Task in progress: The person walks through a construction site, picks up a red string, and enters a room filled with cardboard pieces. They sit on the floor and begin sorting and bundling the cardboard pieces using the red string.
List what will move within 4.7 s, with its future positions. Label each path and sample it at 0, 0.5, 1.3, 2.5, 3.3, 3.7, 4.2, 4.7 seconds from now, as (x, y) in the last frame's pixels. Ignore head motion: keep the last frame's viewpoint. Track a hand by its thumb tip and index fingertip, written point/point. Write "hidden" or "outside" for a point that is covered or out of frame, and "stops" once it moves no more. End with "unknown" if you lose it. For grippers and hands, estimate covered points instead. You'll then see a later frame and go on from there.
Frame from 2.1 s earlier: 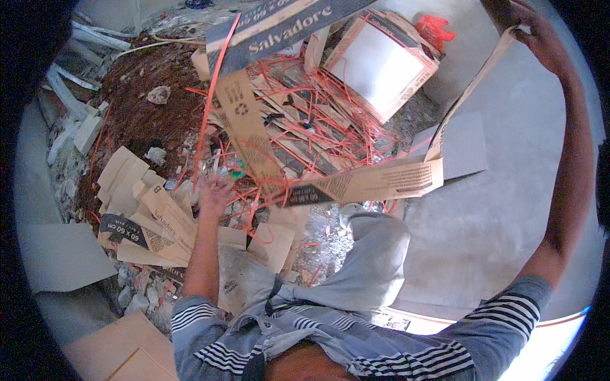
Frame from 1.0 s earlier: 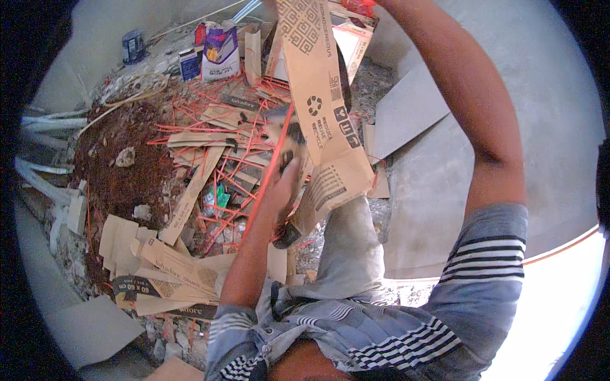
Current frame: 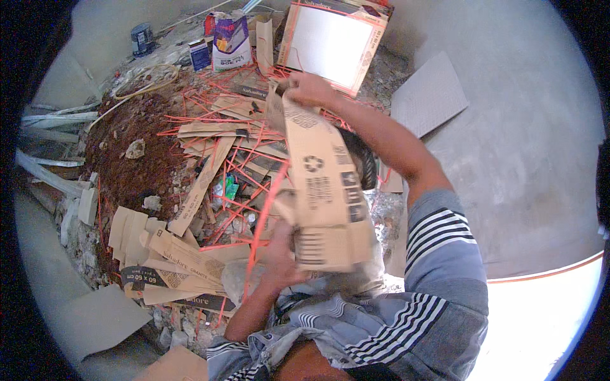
folded Salvadore cardboard sleeve: (319, 181) (228, 213) (219, 177) (128, 265) (116, 188) (126, 182) (117, 173) (67, 227)
bunch of red plastic straps: (265, 210) hidden hidden (232, 233) (223, 162) (230, 117) (380, 36) (423, 24)
left hand: (311, 247)/(298, 218) (181, 214)/(178, 204) (178, 178)/(184, 161) (73, 303)/(66, 278) (66, 214)/(67, 205) (76, 202)/(74, 195) (58, 209)/(48, 203) (52, 273)/(40, 274)
right hand: (286, 95)/(290, 89) (236, 215)/(232, 204) (230, 205)/(235, 172) (251, 238)/(241, 223) (243, 141)/(241, 128) (230, 34)/(247, 47) unknown

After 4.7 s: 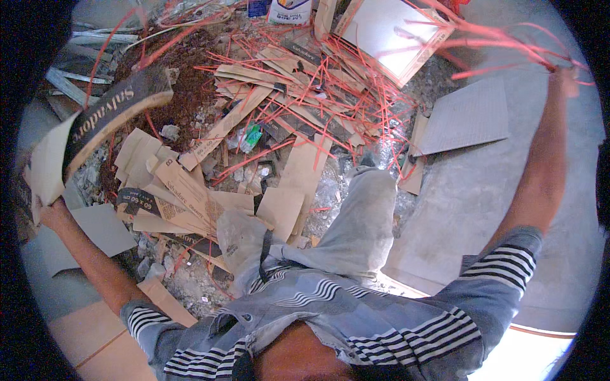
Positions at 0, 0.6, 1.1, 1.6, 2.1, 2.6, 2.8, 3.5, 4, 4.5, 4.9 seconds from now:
folded Salvadore cardboard sleeve: (76, 138) (88, 119) (76, 111) (116, 192) (164, 197) (176, 202) (177, 202) (189, 194) (184, 198) (204, 195) (207, 195)
wide plain brown cardboard strip: (305, 171) (305, 171) (305, 171) (305, 171) (305, 171) (299, 178) (301, 176) (336, 172) (359, 149) (476, 46) (443, 43)
bunch of red plastic straps: (491, 43) (385, 118) (391, 129) hidden hidden hidden hidden hidden hidden hidden hidden
single red plastic strap: (103, 52) (128, 41) (295, 46) (437, 110) hidden hidden hidden hidden hidden hidden hidden
left hand: (48, 182)/(35, 182) (48, 162)/(32, 163) (41, 182)/(30, 183) (71, 193)/(66, 183) (121, 187)/(128, 185) (138, 193)/(140, 192) (141, 193)/(145, 193) (153, 184)/(147, 185) (152, 185)/(149, 185) (164, 181)/(158, 182) (167, 183)/(160, 185)

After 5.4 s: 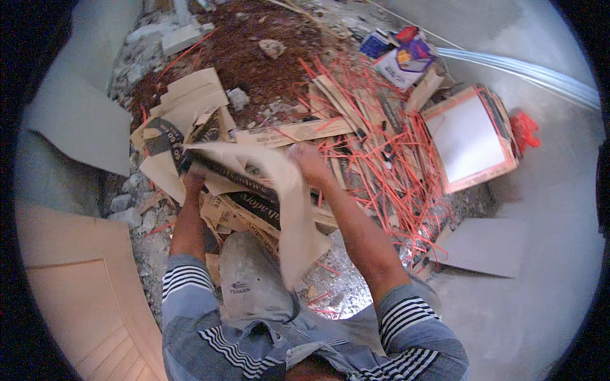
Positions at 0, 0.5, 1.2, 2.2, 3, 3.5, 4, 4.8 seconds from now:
folded Salvadore cardboard sleeve: (238, 198) (204, 129) (201, 128) hidden (247, 150) stops
wide plain brown cardboard strip: (286, 190) (244, 188) (262, 189) (230, 192) (293, 188) (281, 156) (261, 142) (261, 142)
long printed granite cardboard strip: (295, 131) (295, 131) (295, 131) (295, 131) (295, 131) (295, 131) (289, 139) (364, 86)
single red plastic strap: hidden hidden hidden hidden hidden hidden (328, 124) (346, 132)
left hand: (204, 165)/(198, 159) (204, 168)/(198, 166) (204, 168)/(198, 166) (207, 172)/(200, 169) (200, 189)/(183, 171) (206, 162)/(196, 142) (203, 167)/(188, 151) (231, 156)/(212, 133)
right hand: (285, 151)/(289, 154) (261, 203)/(272, 180) (267, 188)/(280, 177) (230, 199)/(248, 181) (226, 212)/(239, 197) (223, 215)/(237, 197) (282, 160)/(285, 143) (365, 97)/(367, 86)

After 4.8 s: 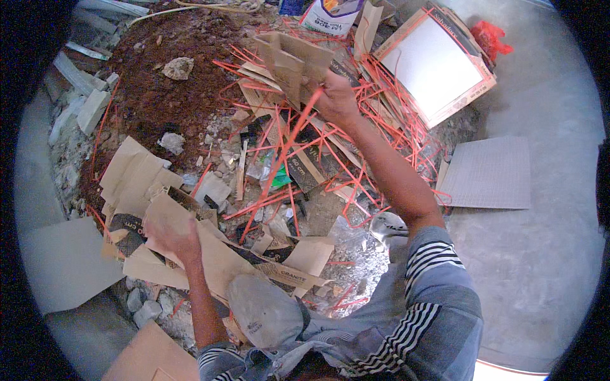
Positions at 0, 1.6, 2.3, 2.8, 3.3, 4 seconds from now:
long printed granite cardboard strip: (295, 67) (441, 56) (382, 45) (310, 43) (233, 191) (210, 258)
single red plastic strap: (297, 129) (312, 43) hidden hidden hidden hidden
left hand: (195, 216)/(165, 206) (233, 88)/(231, 104) (321, 119)/(291, 85) (288, 109)/(275, 78) (173, 187)/(179, 162) (161, 276)/(166, 272)

